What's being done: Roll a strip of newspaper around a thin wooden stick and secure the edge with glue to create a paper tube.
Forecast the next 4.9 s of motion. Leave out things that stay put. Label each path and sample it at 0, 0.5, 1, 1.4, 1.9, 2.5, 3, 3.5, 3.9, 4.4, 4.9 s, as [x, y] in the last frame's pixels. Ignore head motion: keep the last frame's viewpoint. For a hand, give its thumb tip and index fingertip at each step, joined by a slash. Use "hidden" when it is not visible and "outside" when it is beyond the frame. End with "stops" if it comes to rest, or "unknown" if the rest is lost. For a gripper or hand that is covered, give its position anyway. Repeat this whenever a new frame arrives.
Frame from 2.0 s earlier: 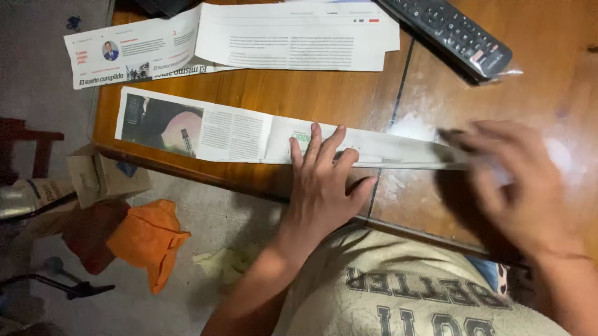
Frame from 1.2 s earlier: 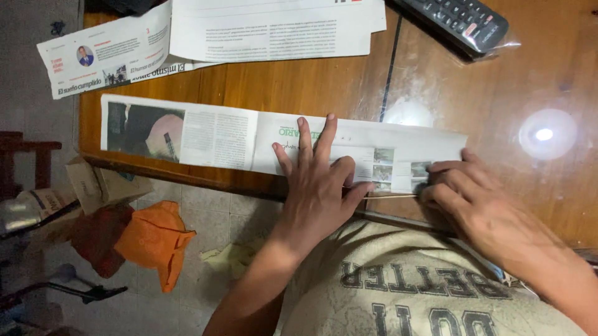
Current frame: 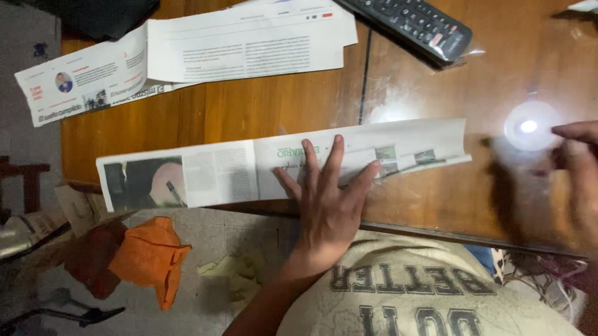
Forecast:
newspaper strip with green El Diario title: [278, 168] [292, 169] [291, 168] [292, 170] [293, 170] [290, 169] [291, 168] [290, 168] stops
thin wooden stick: [454, 179] [485, 146] [467, 139] [441, 174] [429, 193] [431, 188] [426, 189] [412, 192] [409, 192] stops
left hand: [369, 186]/[376, 170] [382, 191]/[377, 193] [385, 193]/[389, 193] [390, 190]/[393, 192] [401, 198]/[393, 191] [387, 194]/[382, 196] [391, 194]/[386, 195] [394, 194]/[386, 194] [395, 194]/[386, 194] [394, 192]/[386, 191] [387, 197]/[386, 194]
right hand: [563, 154]/[553, 147] [421, 171]/[420, 153] [495, 163]/[487, 143] [489, 170]/[486, 158] [454, 200]/[466, 180] [506, 190]/[512, 175] [507, 186]/[514, 176] [495, 194]/[500, 181] [484, 198]/[485, 178] [465, 209]/[485, 188] [461, 188]/[478, 188]

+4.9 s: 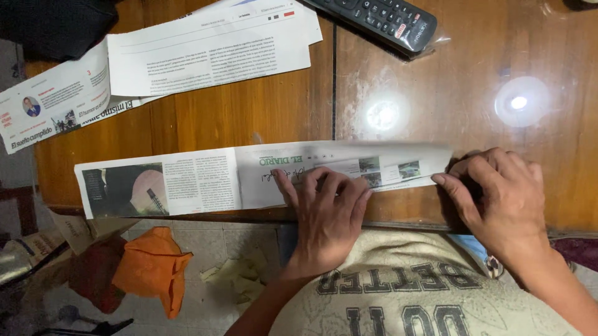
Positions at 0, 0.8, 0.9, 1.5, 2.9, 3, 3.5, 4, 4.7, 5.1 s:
thin wooden stick: [385, 185] [383, 186] [382, 186] hidden hidden hidden [360, 193] [358, 190] [357, 186] [356, 185]
left hand: [365, 195]/[363, 192] [369, 195]/[364, 198] [370, 194]/[364, 196] [352, 196]/[344, 197] [350, 198]/[343, 194] [349, 198]/[343, 194] [350, 202]/[347, 191] [350, 203]/[347, 189] [348, 207]/[342, 175] [340, 190]/[332, 157]
right hand: [440, 178]/[457, 177] [438, 177]/[460, 173] [439, 177]/[454, 171] [402, 193]/[411, 177] [395, 177]/[419, 185] [392, 179]/[413, 188] [394, 213]/[409, 182] [387, 218]/[403, 182] [372, 211]/[393, 173] [367, 212]/[391, 174]

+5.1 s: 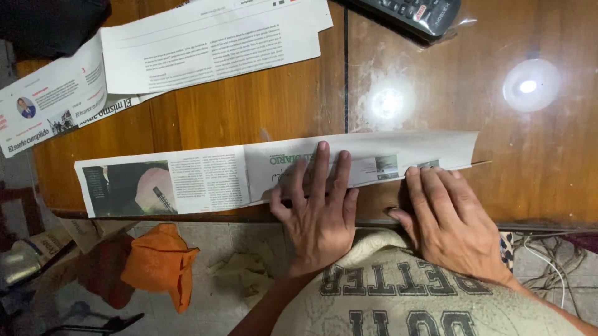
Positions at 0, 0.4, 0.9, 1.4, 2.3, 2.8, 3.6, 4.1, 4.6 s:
thin wooden stick: [374, 183] [371, 179] [365, 177] [362, 173] [358, 171] [357, 168] [354, 165] [350, 163] [349, 159]
left hand: [357, 188]/[347, 153] [354, 187]/[332, 150] [351, 186]/[327, 149] [332, 178]/[303, 144] [326, 178]/[293, 146] [321, 176]/[286, 144] [317, 173]/[281, 141] [318, 173]/[280, 139] [315, 175]/[273, 140]
right hand: [385, 211]/[411, 170] [383, 207]/[398, 171] [377, 206]/[394, 164] [375, 200]/[386, 164] [362, 206]/[383, 156] [363, 202]/[369, 161] [355, 206]/[362, 156] [343, 211]/[353, 154] [347, 215]/[355, 153]

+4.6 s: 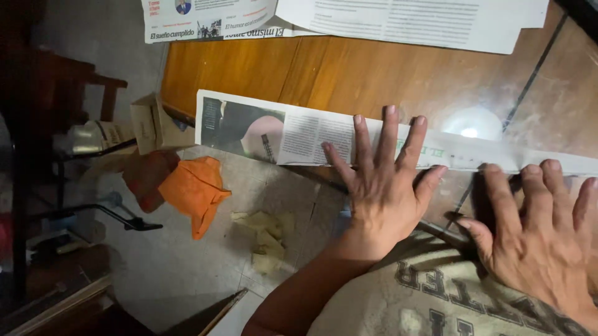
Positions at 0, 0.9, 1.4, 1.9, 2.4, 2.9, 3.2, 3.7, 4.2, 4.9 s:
newspaper strip with green El Diario title: [388, 145] [379, 141] [374, 139] [370, 123] [292, 102] [304, 109] [316, 109] [317, 112] [347, 117] [363, 117]
left hand: [443, 170]/[421, 120] [439, 164]/[421, 115] [437, 162]/[429, 154] [419, 153]/[409, 152] [336, 132]/[323, 123] [350, 143]/[341, 125] [371, 151]/[362, 130] [372, 151]/[363, 129] [350, 140]/[346, 127] [368, 135]/[362, 135]
right hand: [457, 222]/[497, 165] [440, 219]/[487, 157] [495, 186]/[481, 154] [496, 181]/[475, 157] [541, 192]/[554, 189] outside outside outside outside outside

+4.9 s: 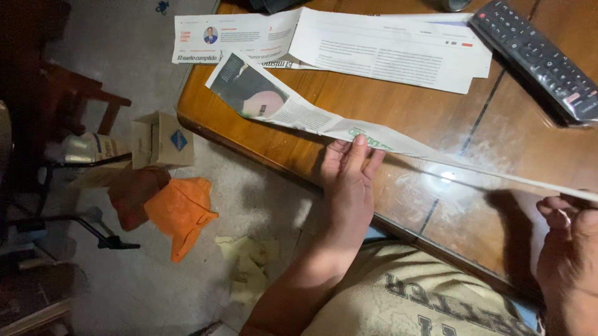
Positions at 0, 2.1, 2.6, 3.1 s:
newspaper strip with green El Diario title: [355, 131] [378, 132] [378, 131] [369, 131]
left hand: [359, 139]/[354, 140] [359, 137]/[318, 118] [354, 136]/[332, 122] [357, 135]/[353, 130]

